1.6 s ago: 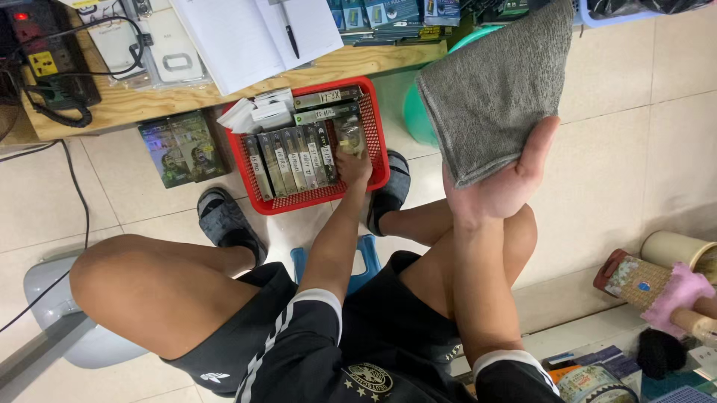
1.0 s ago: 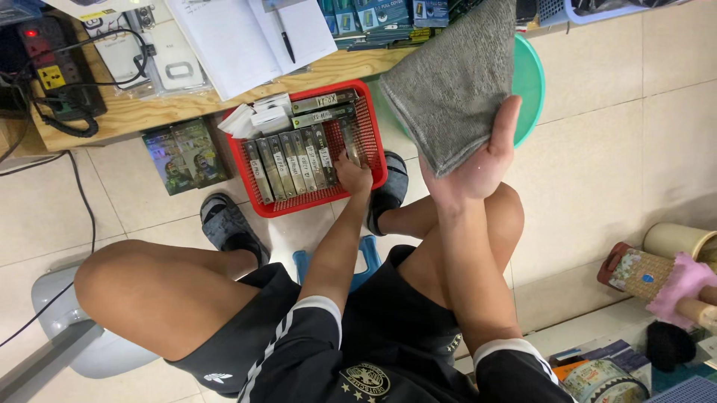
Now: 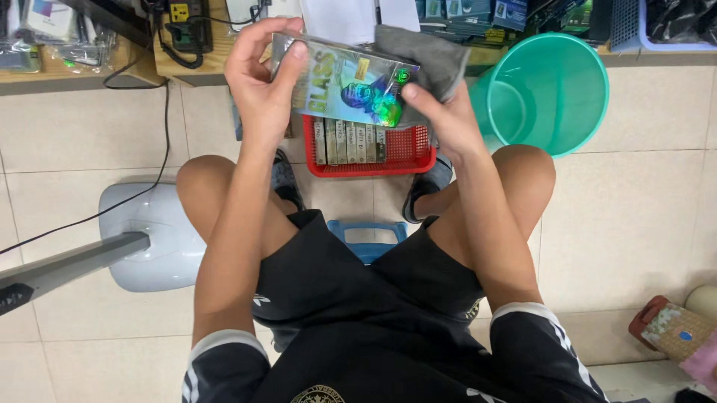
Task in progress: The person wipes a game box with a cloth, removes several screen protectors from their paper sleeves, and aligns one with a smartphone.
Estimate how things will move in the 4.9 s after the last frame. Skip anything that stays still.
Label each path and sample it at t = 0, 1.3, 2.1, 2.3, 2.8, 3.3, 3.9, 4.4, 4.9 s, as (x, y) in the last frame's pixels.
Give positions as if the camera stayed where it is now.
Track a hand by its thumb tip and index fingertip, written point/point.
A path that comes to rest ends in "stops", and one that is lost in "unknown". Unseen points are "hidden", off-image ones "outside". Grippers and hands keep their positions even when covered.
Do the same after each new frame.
gray cleaning cloth: (431, 62) (338, 77) (411, 60) (401, 88) (399, 74) (429, 43) (392, 106) (351, 112) (400, 63)
holographic screen protector box: (347, 84) (333, 72) (348, 84) (329, 69) (359, 90) (382, 113) (345, 68) (342, 58) (374, 121)
left hand: (303, 46)/(292, 26) (296, 52)/(331, 34) (325, 56)/(329, 39) (280, 31)/(299, 17) (344, 59)/(334, 27) (371, 81)/(370, 46) (311, 46)/(295, 27) (313, 50)/(335, 41) (374, 82)/(387, 60)
right hand: (409, 83)/(423, 53) (334, 116)/(335, 53) (450, 53)/(416, 29) (418, 125)/(413, 97) (392, 104)/(396, 82) (449, 55)/(422, 42) (350, 123)/(372, 87) (338, 144)/(345, 88) (391, 89)/(403, 39)

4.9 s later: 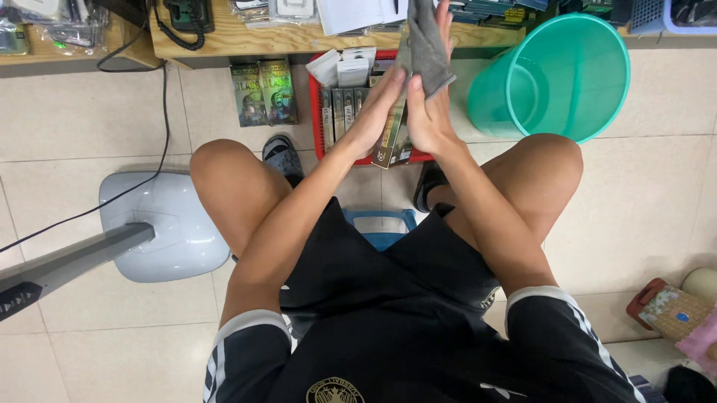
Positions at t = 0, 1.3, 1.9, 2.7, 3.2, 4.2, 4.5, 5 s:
gray cleaning cloth: (426, 50) (387, 93) (439, 35) (453, 54) (401, 70) (414, 90) (479, 67) (528, 87)
holographic screen protector box: (394, 112) (353, 61) (389, 104) (367, 87) (347, 55) (346, 38) (347, 47) (358, 44)
left hand: (399, 71)/(408, 45) (341, 34)/(316, 8) (399, 85)/(388, 34) (375, 64)/(350, 23) (324, 32)/(300, 41) (305, 15)/(277, 23) (320, 19)/(291, 22) (333, 25)/(302, 22)
right hand: (416, 79)/(429, 24) (388, 130)/(383, 82) (484, 32)/(439, 19) (495, 31)/(474, 31) (378, 108)/(400, 37) (430, 86)/(434, 96) (498, 56)/(496, 58) (563, 66)/(583, 71)

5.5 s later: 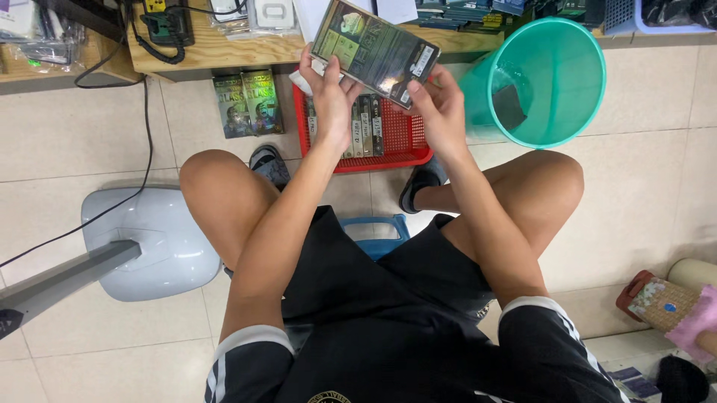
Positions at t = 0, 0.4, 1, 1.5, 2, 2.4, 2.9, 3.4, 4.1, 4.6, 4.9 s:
holographic screen protector box: (374, 53) (395, 84) (384, 86) (375, 84) (374, 86) (374, 85) (365, 80) (376, 83) (377, 78) (377, 52) (372, 56)
stack of white-sleeved screen protectors: hidden hidden hidden hidden (388, 84) (388, 80) (376, 71) (386, 79) (417, 71) hidden hidden
left hand: (333, 57)/(311, 45) (408, 120)/(392, 45) (387, 112)/(386, 48) (385, 113)/(378, 45) (393, 116)/(380, 78) (391, 115)/(382, 56) (396, 109)/(354, 35) (400, 123)/(367, 43) (398, 109)/(388, 44) (405, 109)/(364, 30) (395, 113)/(369, 36)
right hand: (411, 84)/(413, 71) (407, 92)/(421, 65) (396, 87)/(404, 58) (411, 79)/(416, 56) (406, 74)/(394, 53) (394, 89)/(386, 61) (381, 114)/(385, 64) (404, 129)/(404, 76) (396, 69)/(408, 41) (416, 60)/(397, 44) (411, 56)/(379, 48)

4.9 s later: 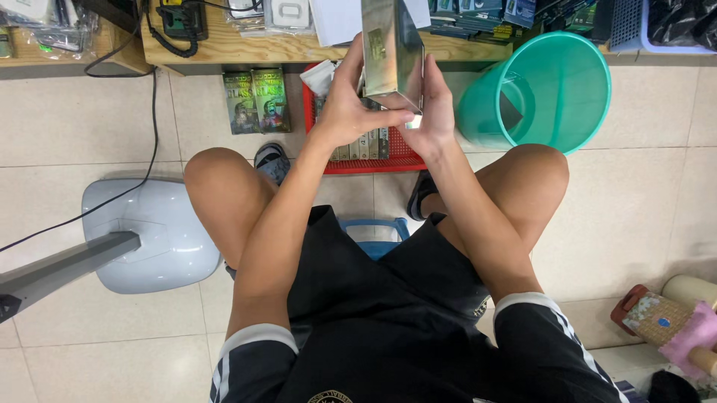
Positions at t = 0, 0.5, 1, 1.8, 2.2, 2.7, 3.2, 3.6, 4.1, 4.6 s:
holographic screen protector box: (392, 54) (429, 61) (430, 73) (326, 60) (288, 48) (334, 62) (403, 76) (427, 105) (408, 137) (405, 132)
stack of white-sleeved screen protectors: hidden hidden hidden (394, 81) (416, 57) (472, 53) (517, 61) (509, 60) (494, 61) (482, 67)
left hand: (413, 110)/(392, 33) (414, 117)/(395, 25) (423, 124)/(415, 42) (353, 106)/(323, 46) (222, 46)/(275, 17) (287, 43)/(352, 35) (389, 88)/(364, 74) (408, 108)/(397, 99) (403, 147)/(394, 143) (400, 149)/(398, 134)
right hand: (429, 56)/(397, 47) (424, 58)/(378, 58) (410, 53)/(370, 56) (406, 57)/(372, 66) (427, 58)/(403, 69) (456, 58)/(449, 50) (510, 58)/(499, 55) (530, 53)/(503, 70) (519, 61)/(488, 67) (515, 64)/(485, 65)

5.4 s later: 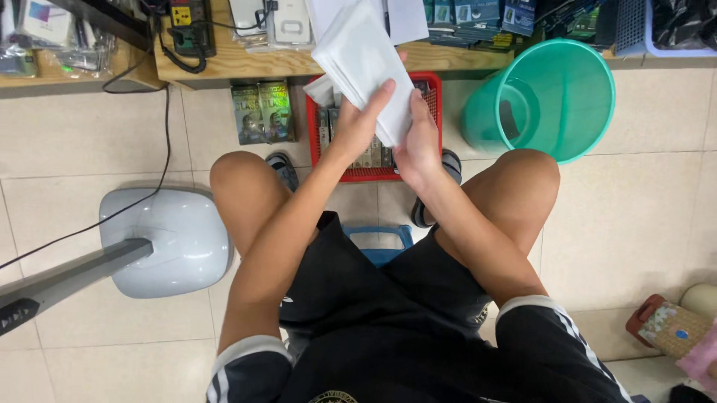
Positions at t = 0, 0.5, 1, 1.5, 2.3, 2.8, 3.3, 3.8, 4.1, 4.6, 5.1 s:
holographic screen protector box: (399, 148) (384, 168) stops
stack of white-sleeved screen protectors: (365, 69) (355, 72) (367, 63) (346, 55) (372, 66) (383, 53) (350, 72) (372, 68) (379, 63) (388, 55) (358, 76)
left hand: (416, 83)/(402, 59) (371, 66)/(363, 57) (373, 70)/(364, 61) (333, 45)/(348, 40) (346, 70)/(357, 64) (344, 52)/(340, 38) (327, 42)/(336, 22) (357, 55)/(354, 41) (331, 55)/(343, 54) (321, 34)/(325, 22) (329, 42)/(340, 20)
right hand: (420, 87)/(403, 99) (367, 101)/(366, 99) (373, 91)/(372, 93) (422, 77)/(426, 53) (393, 88)/(408, 70) (418, 77)/(424, 72) (403, 120)/(366, 95) (398, 95)/(414, 66) (411, 84)/(409, 72) (424, 79)/(443, 60) (402, 120)/(384, 115)

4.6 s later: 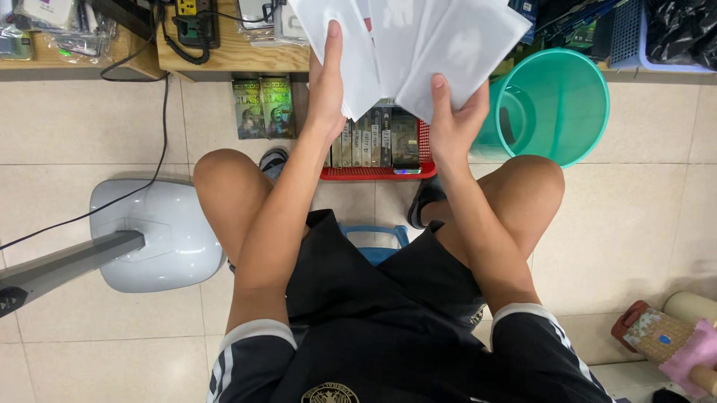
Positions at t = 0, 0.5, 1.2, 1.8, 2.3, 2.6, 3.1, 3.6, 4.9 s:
stack of white-sleeved screen protectors: (401, 54) (372, 72) (389, 65) (386, 54) (357, 49) (353, 61) (413, 56) (403, 51) (364, 60)
left hand: (338, 29)/(338, 18) (345, 37)/(356, 16) (367, 45)/(367, 31) (358, 39)/(346, 19) (315, 29)/(362, 19) (309, 41)/(374, 21) (373, 50)/(366, 37) (352, 50)/(358, 44) (311, 26)/(369, 11)
right hand: (436, 78)/(454, 61) (413, 118)/(396, 112) (409, 92)/(410, 79) (417, 86)/(424, 66) (416, 101)/(427, 93) (416, 119)/(396, 114) (447, 81)/(454, 63) (451, 75)/(453, 59) (418, 102)/(398, 91)

